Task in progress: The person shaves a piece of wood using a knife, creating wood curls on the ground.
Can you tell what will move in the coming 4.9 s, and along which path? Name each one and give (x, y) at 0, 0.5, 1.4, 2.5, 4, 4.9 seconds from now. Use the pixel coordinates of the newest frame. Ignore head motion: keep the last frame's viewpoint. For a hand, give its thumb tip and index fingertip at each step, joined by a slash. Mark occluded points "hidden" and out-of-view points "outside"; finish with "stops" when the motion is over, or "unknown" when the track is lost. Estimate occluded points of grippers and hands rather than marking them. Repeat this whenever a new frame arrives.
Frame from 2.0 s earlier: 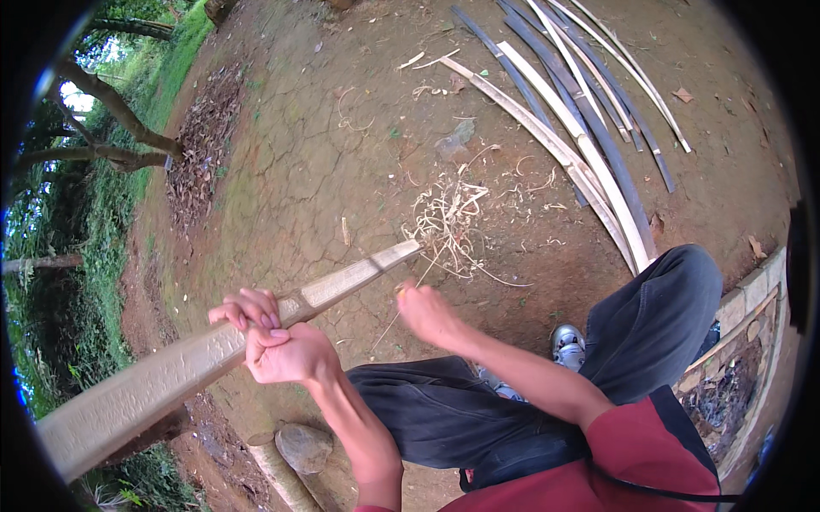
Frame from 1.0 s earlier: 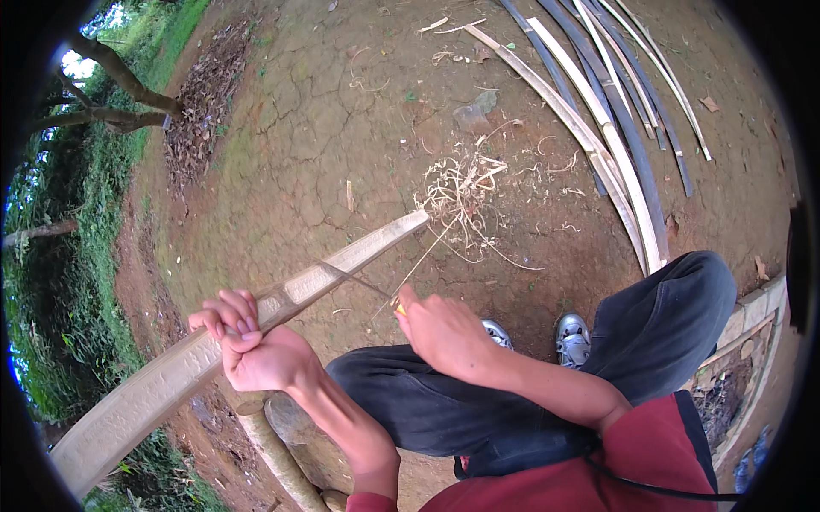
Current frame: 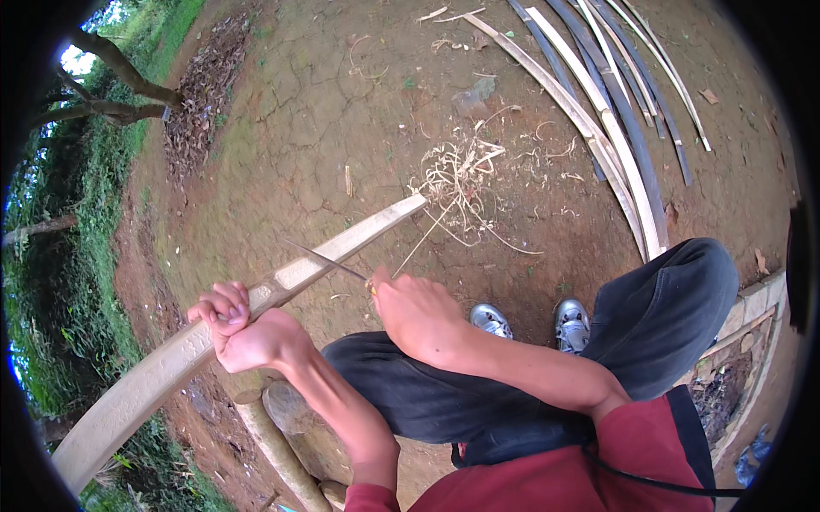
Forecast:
long bamboo strip: (266, 293) (282, 295) (283, 288) (279, 300) (278, 287) (293, 286)
knife with yellow handle: (356, 275) (380, 253) (364, 266) (360, 262) (390, 258) (384, 260)
left hand: (224, 309)/(214, 316) (243, 307)/(228, 317) (252, 312)/(229, 318) (240, 322)/(226, 326) (245, 326)/(228, 324) (265, 334)/(242, 326)
right hand: (384, 297)/(394, 290) (394, 269)/(403, 262) (382, 284)/(393, 279) (382, 277)/(391, 273) (406, 276)/(417, 273) (400, 274)/(412, 271)

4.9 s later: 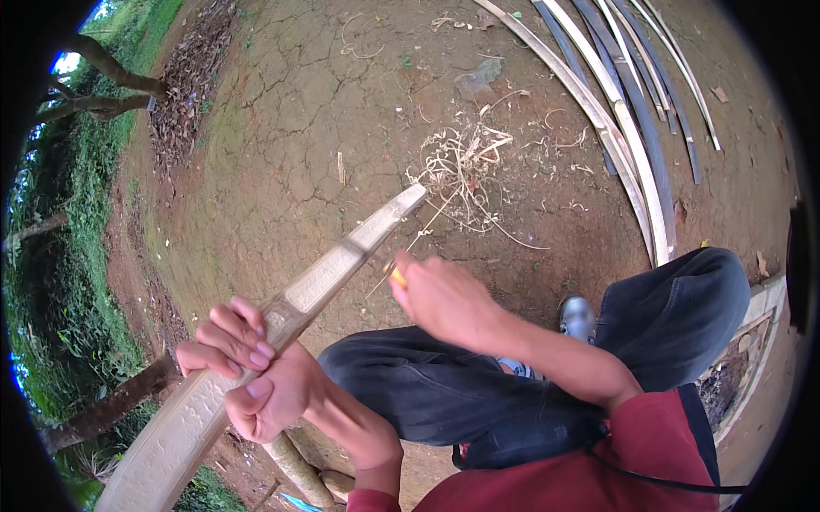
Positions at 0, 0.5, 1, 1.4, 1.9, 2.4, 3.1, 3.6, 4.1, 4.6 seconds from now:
long bamboo strip: (282, 320) (289, 318) (278, 326) (266, 314) (260, 310) (256, 314) (242, 306) (246, 294) stops
knife with yellow handle: (383, 264) (385, 258) (404, 230) (402, 221) (401, 218) (403, 222) (391, 247) (419, 217) (425, 211) (421, 210)
left hand: (256, 381)/(228, 372) (267, 388)/(238, 376) (249, 383)/(223, 371) (230, 370)/(209, 360) (224, 368)/(204, 359) (217, 372)/(199, 364) (217, 353)/(197, 346) (219, 339)/(203, 334) (208, 337)/(193, 334) (204, 336)/(194, 335)
right hand: (401, 280)/(414, 276) (412, 268)/(419, 261) (425, 243)/(427, 240) (422, 236)/(425, 233) (418, 230)/(424, 222) (423, 239)/(426, 231) (408, 263)/(414, 254) (434, 229)/(440, 216) (439, 219)/(443, 213) (428, 214)/(434, 213)

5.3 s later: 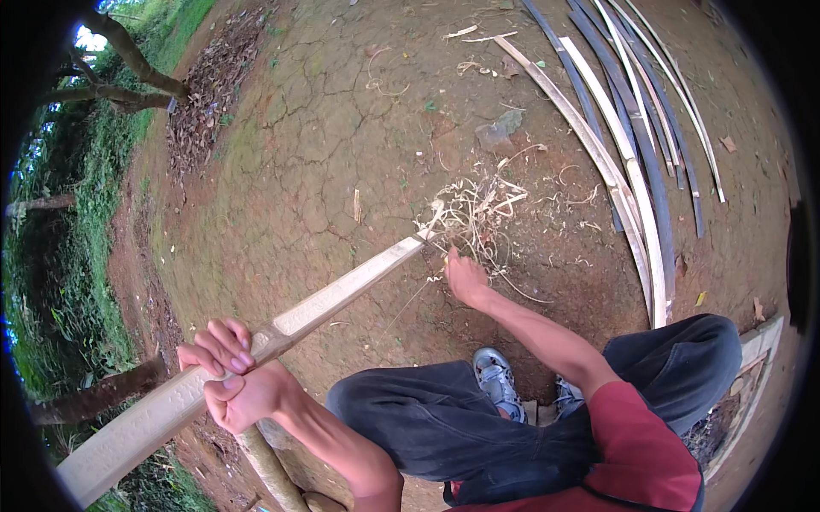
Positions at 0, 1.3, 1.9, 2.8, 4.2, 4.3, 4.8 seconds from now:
long bamboo strip: (269, 340) (262, 333) (263, 336) (280, 221) (420, 310) (430, 336) (396, 380)
knife with yellow handle: (441, 250) (436, 246) (441, 248) (402, 200) (489, 60) (492, 63) (455, 142)
left hand: (230, 377)/(214, 372) (216, 367)/(209, 360) (224, 373)/(210, 367) (158, 145)/(173, 147) outside outside unknown
right hand: (449, 263)/(455, 259) (444, 258)/(450, 256) (451, 266)/(454, 264) (392, 272)/(401, 246) (424, 113)/(439, 113) (428, 122)/(443, 121) (405, 190)/(408, 201)

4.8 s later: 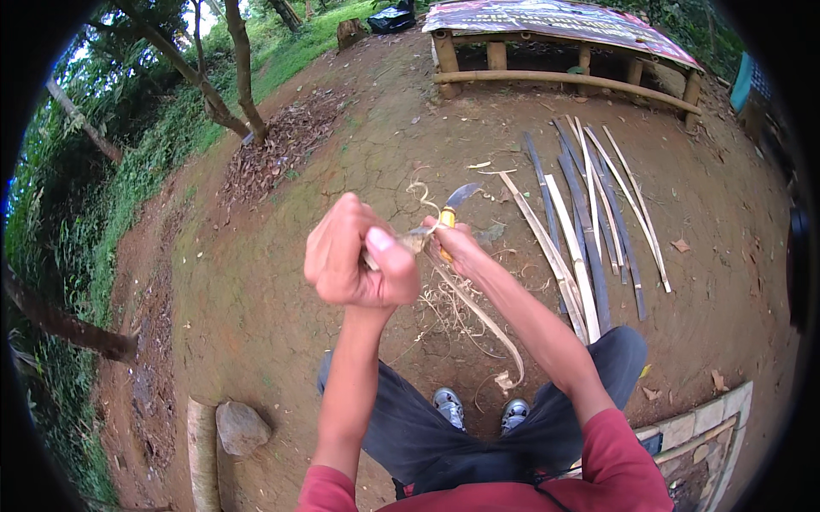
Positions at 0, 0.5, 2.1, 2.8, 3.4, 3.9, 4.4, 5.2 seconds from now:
long bamboo strip: (413, 241) (439, 150) (382, 98) (389, 161) (390, 152) (374, 169) (353, 184) (376, 162)
knife with yellow handle: (450, 207) (537, 106) (422, 128) (413, 166) (420, 163) (409, 169) (380, 175) (468, 279)
left hand: (376, 228)/(376, 230) (427, 62)/(419, 102) (390, 128)/(377, 111) (350, 120)/(345, 112) (304, 98)/(299, 81) (333, 46)/(346, 36) (279, 72)/(321, 84) (269, 58)/(320, 72)
right hand: (425, 222)/(424, 231) (470, 152)/(477, 143) (438, 166)/(454, 168) (424, 199)/(440, 210) (408, 193)/(425, 206) (415, 201)/(435, 217) (408, 220)/(425, 222) (468, 292)/(474, 293)

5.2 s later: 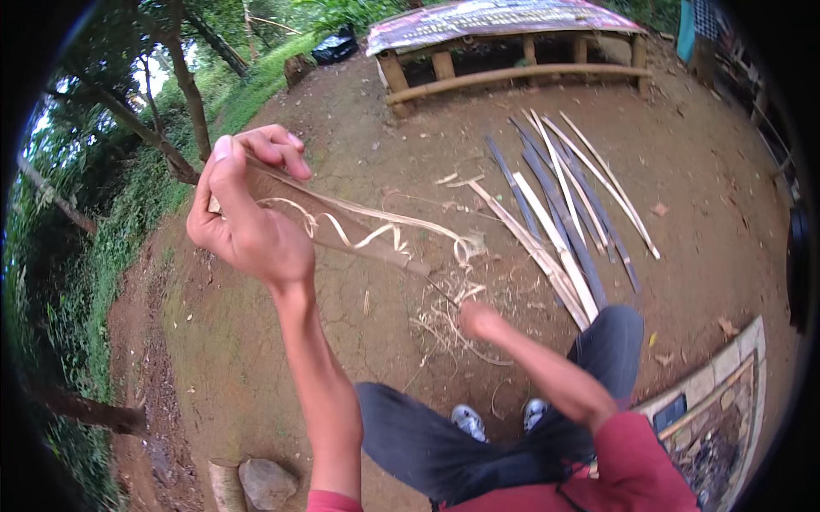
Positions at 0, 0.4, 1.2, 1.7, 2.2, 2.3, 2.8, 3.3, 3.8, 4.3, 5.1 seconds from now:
long bamboo strip: (336, 228) (314, 227) (316, 227) (345, 246) (400, 199) (392, 215) (399, 210) (328, 269) (279, 330) (312, 324) (327, 316)
knife with yellow handle: (452, 301) (441, 249) (356, 116) outside (578, 1) (562, 8) outside (543, 186) (475, 305) (429, 345) (424, 346)
left hand: (209, 144)/(262, 147) (190, 144)/(230, 147) (196, 160)/(269, 120) (230, 113)/(331, 112) (345, 18)/(446, 56) (297, 20)/(395, 24) (392, 240)/(424, 208) (269, 270)/(278, 273) (299, 316)/(313, 323) (323, 316)/(335, 322) (335, 308)/(347, 316)
right hand: (455, 313)/(461, 313) (443, 267)/(454, 275) (328, 183)/(352, 188) (378, 59)/(387, 76) (528, 8)/(511, 25) (507, 11)/(491, 27) outside (519, 178)/(518, 181) (470, 315)/(471, 320) (434, 358)/(438, 356) (430, 358)/(437, 355)

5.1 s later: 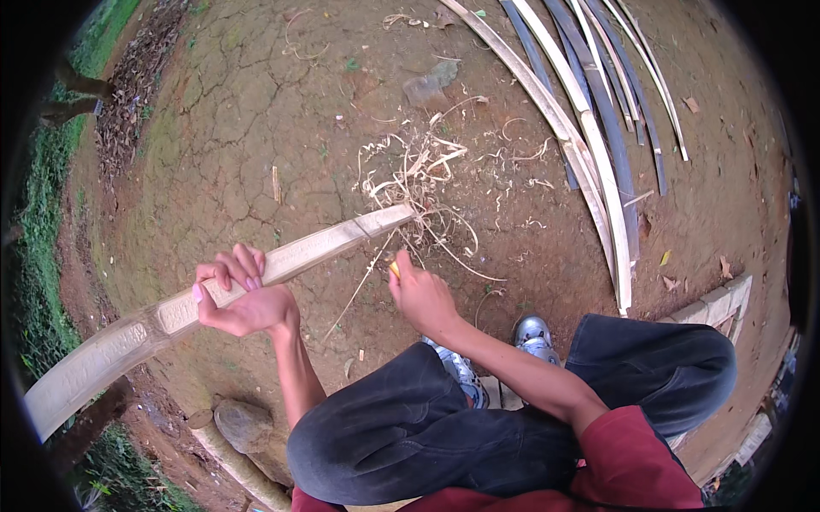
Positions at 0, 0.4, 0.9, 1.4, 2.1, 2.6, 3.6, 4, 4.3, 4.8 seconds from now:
long bamboo strip: (186, 308) (196, 322) (205, 322) (206, 319) (214, 329) stops
knife with yellow handle: (383, 253) (365, 262) (402, 244) (398, 235) (408, 235) (408, 232) (382, 239) (403, 223) (411, 228) (417, 228)
left hand: (193, 285)/(226, 280) (207, 298)/(241, 289) (211, 291)/(247, 284) (219, 297)/(255, 288) (230, 290)/(266, 285) (230, 297)/(266, 289) (232, 277)/(264, 288) stops
right hand: (395, 276)/(406, 268) (384, 278)/(393, 274) (415, 257)/(417, 254) (405, 255)/(412, 253) (410, 263)/(417, 257) (414, 258)/(420, 253) (386, 263)/(395, 258) (405, 247)/(410, 244) (420, 252)/(423, 250) (416, 250)/(422, 248)

